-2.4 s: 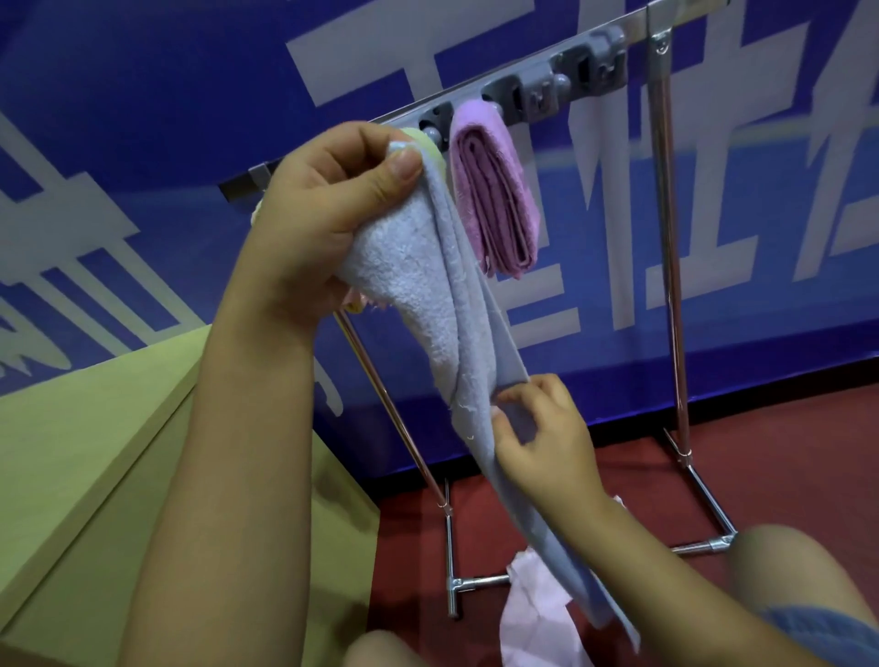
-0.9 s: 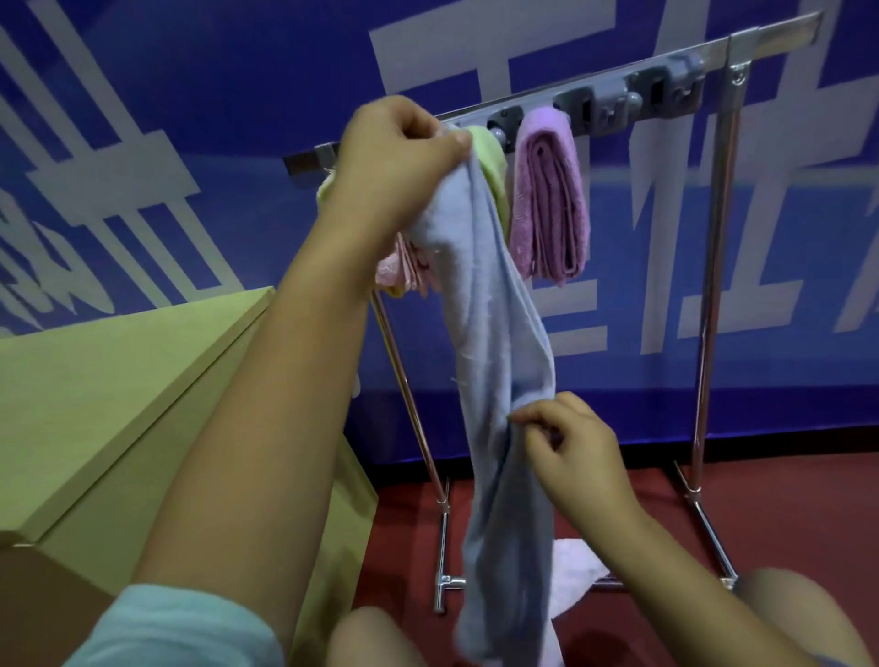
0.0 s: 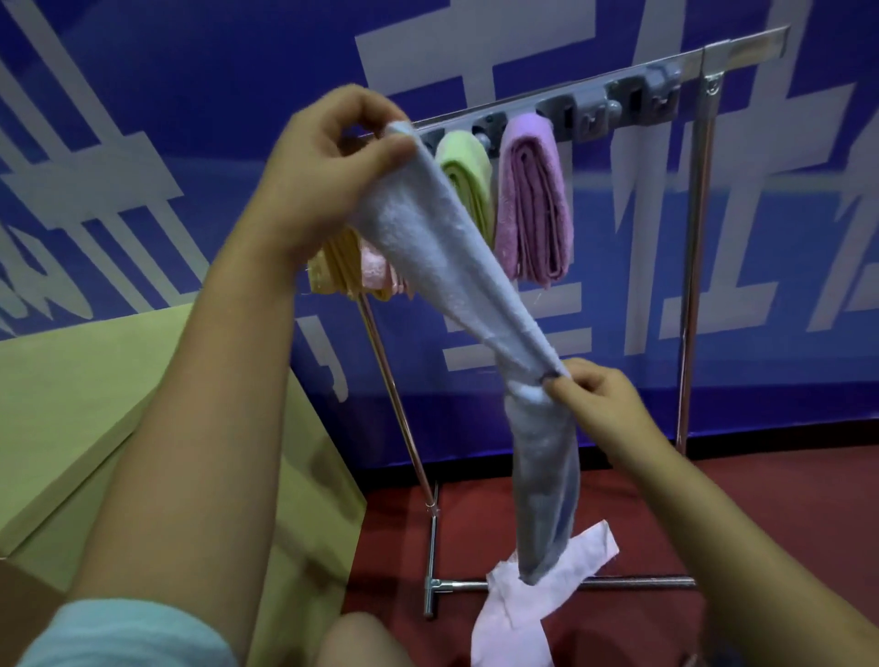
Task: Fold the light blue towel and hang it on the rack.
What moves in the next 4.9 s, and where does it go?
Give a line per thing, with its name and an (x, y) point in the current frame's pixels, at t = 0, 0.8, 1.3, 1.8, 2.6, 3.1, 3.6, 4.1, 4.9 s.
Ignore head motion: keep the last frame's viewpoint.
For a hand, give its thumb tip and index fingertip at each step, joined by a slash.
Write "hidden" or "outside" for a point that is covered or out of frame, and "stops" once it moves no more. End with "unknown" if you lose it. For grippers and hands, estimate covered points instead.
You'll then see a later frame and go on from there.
light blue towel: (519, 344) (506, 389) (490, 376) (480, 379) (490, 384) (466, 385) (465, 400) (440, 359) (427, 386)
left hand: (412, 135)/(412, 124) (393, 177)/(397, 159) (462, 164)/(463, 154) (468, 205)/(455, 162) (483, 219)/(487, 197) (446, 189)/(459, 188) (402, 144)/(420, 149) (387, 120)/(403, 124) (345, 122)/(362, 126)
right hand: (545, 383)/(546, 403) (549, 431)/(572, 428) (523, 366)/(530, 344) (470, 223)/(464, 207) (468, 237)/(473, 222) (487, 360)/(478, 341) (465, 410)/(481, 381) (464, 451)/(477, 450) (466, 429)/(469, 443)

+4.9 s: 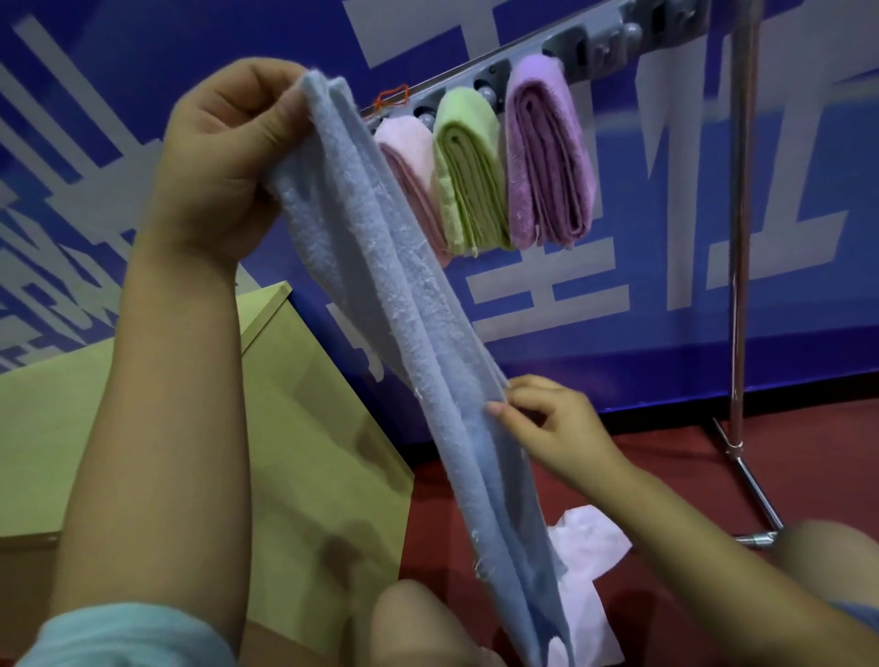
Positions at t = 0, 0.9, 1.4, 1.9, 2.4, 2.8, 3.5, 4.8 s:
light blue towel: (439, 364) (455, 321) (441, 322) (462, 358) (488, 394) (556, 420) (527, 435) (499, 448)
left hand: (315, 95)/(335, 97) (397, 26)/(395, 39) (338, 11)/(342, 16) (258, 84)/(264, 87) (303, 174)/(303, 180) (408, 391)/(409, 400) (459, 377)/(498, 398) (485, 388)/(446, 331)
right hand: (489, 403)/(494, 417) (441, 421)/(443, 415) (475, 387)/(484, 403) (524, 403)/(518, 400) (548, 429)/(544, 421) (561, 386)/(542, 362) (538, 349)/(517, 340) (516, 362)/(518, 290)

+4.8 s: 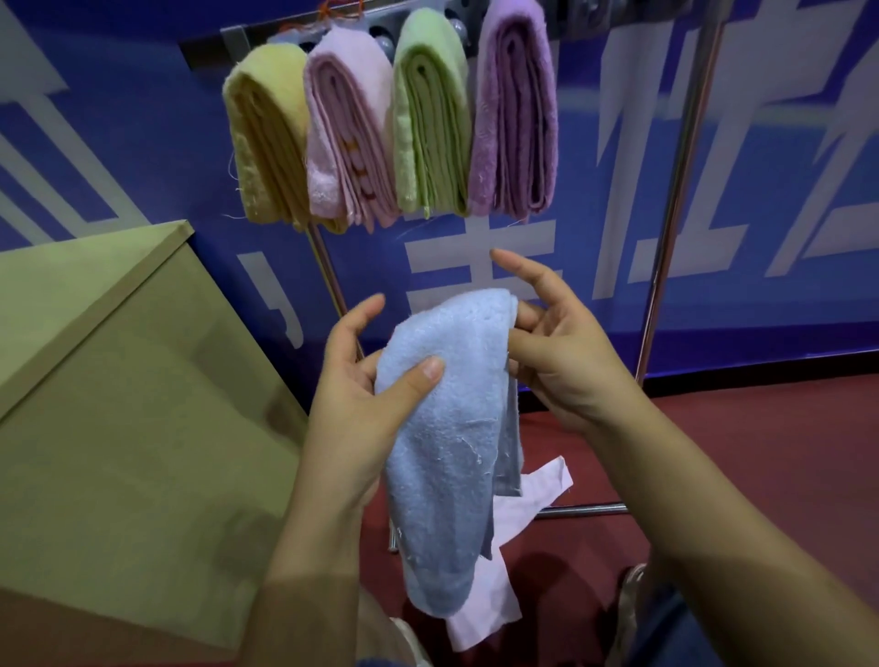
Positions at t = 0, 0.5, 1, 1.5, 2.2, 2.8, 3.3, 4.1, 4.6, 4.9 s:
light blue towel: (450, 433) (472, 413) (460, 435) (451, 389) (443, 380) (428, 411) (469, 321) (569, 124) outside outside
left hand: (442, 366)/(398, 297) (458, 336)/(430, 259) (439, 288)/(401, 230) (412, 311)/(352, 221) (411, 283)/(373, 219) (407, 225)/(367, 157) (404, 160)/(380, 138) (565, 155)/(551, 95) outside outside
right hand: (475, 339)/(484, 258) (481, 309)/(485, 222) (482, 338)/(514, 222) (457, 297)/(452, 170) (469, 289)/(448, 253) (421, 241)/(403, 176) (480, 143)/(470, 132) outside outside outside

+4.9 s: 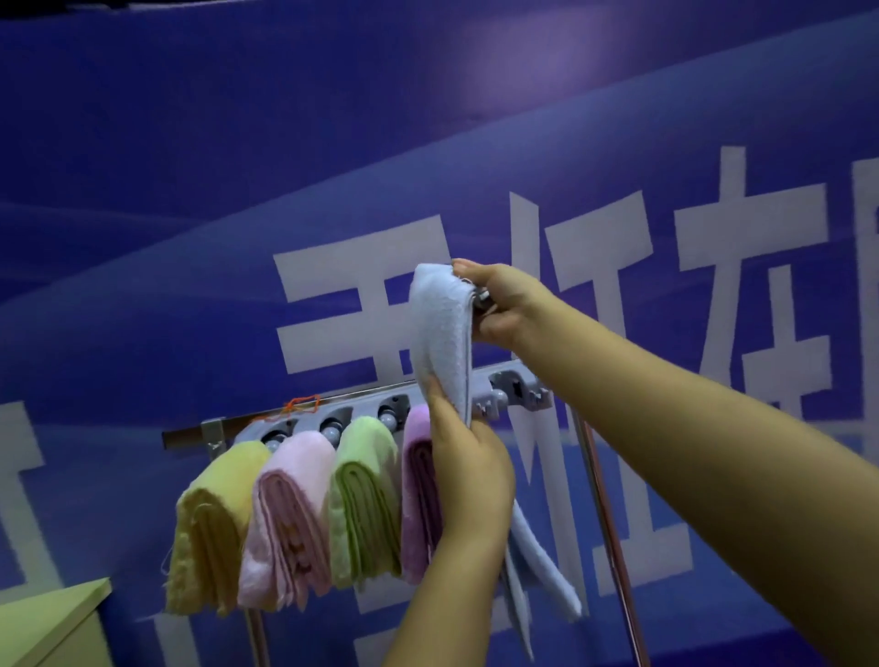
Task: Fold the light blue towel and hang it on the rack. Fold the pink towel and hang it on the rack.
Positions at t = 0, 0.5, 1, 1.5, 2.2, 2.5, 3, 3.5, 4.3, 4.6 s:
light blue towel: (453, 385) (493, 360) (532, 404) (526, 450) (498, 461) (500, 464) (499, 486) stops
left hand: (470, 408)/(431, 358) (496, 365)/(484, 342) (517, 404)/(536, 394) (514, 423)/(530, 423) (459, 442)/(511, 441) (473, 471)/(515, 475) outside outside outside outside
right hand: (453, 274)/(445, 265) (515, 265)/(507, 261) (633, 417)/(631, 411) (578, 513)/(572, 509) (498, 449)/(504, 444) (503, 459)/(505, 448) outside/(515, 661) outside outside outside

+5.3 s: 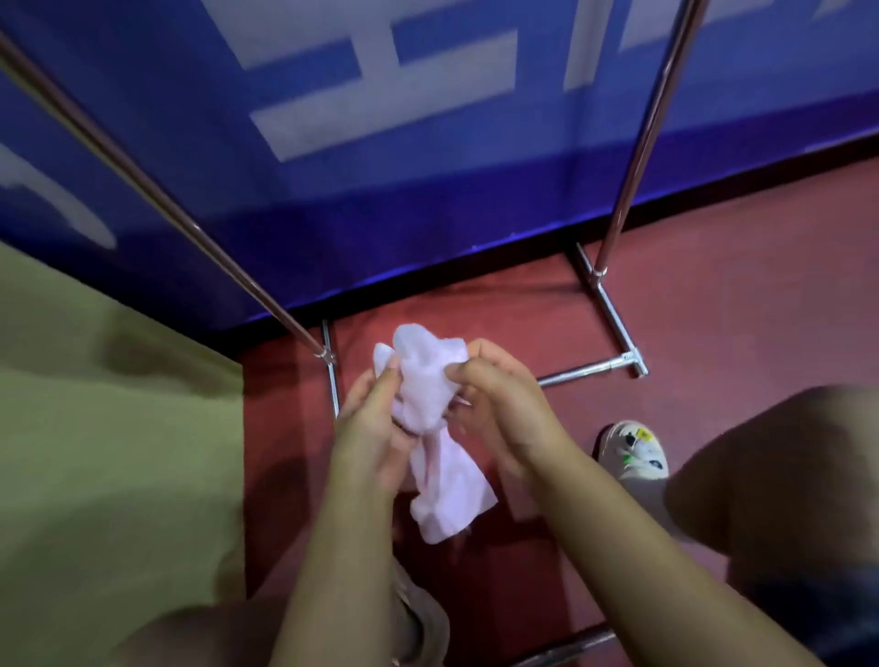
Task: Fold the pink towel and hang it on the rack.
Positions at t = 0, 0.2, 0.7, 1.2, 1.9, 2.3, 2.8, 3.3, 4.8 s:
pale pink towel: (433, 419) (423, 436) (468, 431) (387, 526) (326, 420) (296, 452) (437, 385) (431, 497) hidden
left hand: (405, 356)/(417, 362) (383, 340)/(375, 339) unknown
right hand: (448, 379)/(463, 378) (482, 376)/(507, 394) unknown

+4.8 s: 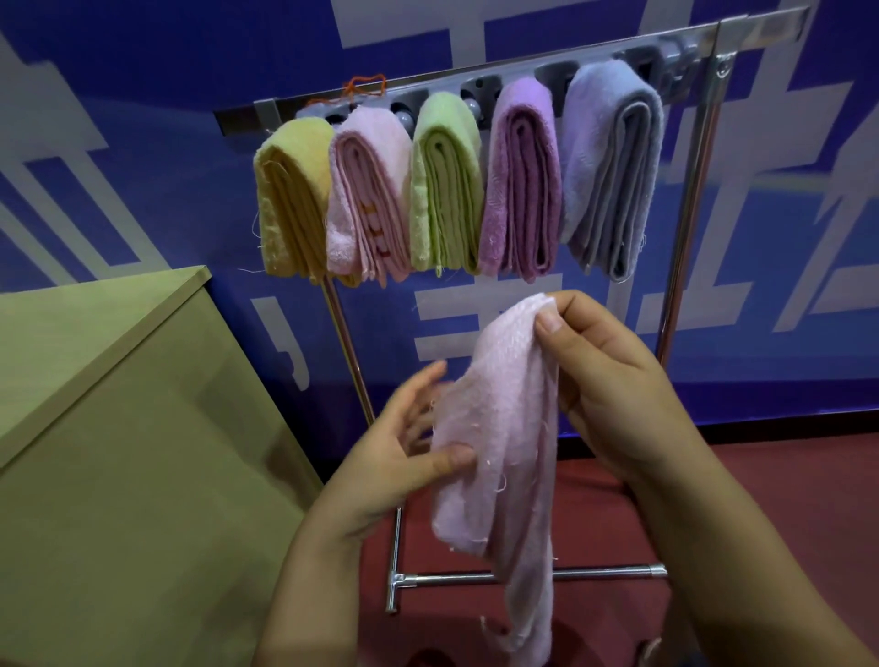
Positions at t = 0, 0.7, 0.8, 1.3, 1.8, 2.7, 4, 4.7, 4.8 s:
pale pink towel: (508, 461) (484, 427) (488, 427) (497, 485) (496, 502) (486, 500) (511, 487) (492, 467) (493, 467)
left hand: (485, 459)/(458, 366) (388, 296)/(391, 294) (370, 293)/(381, 300) (368, 318)/(393, 348) (453, 350)/(456, 389) (455, 367)/(484, 374) (444, 385)/(438, 373) (434, 335)/(452, 301) (469, 341)/(475, 280)
right hand: (541, 316)/(514, 329) (591, 244)/(581, 260) (592, 257)/(587, 274) (550, 310)/(559, 330) (507, 343)/(506, 353) (469, 388)/(467, 353) (528, 346)/(507, 337) (526, 330)/(508, 320) (514, 324)/(498, 313)

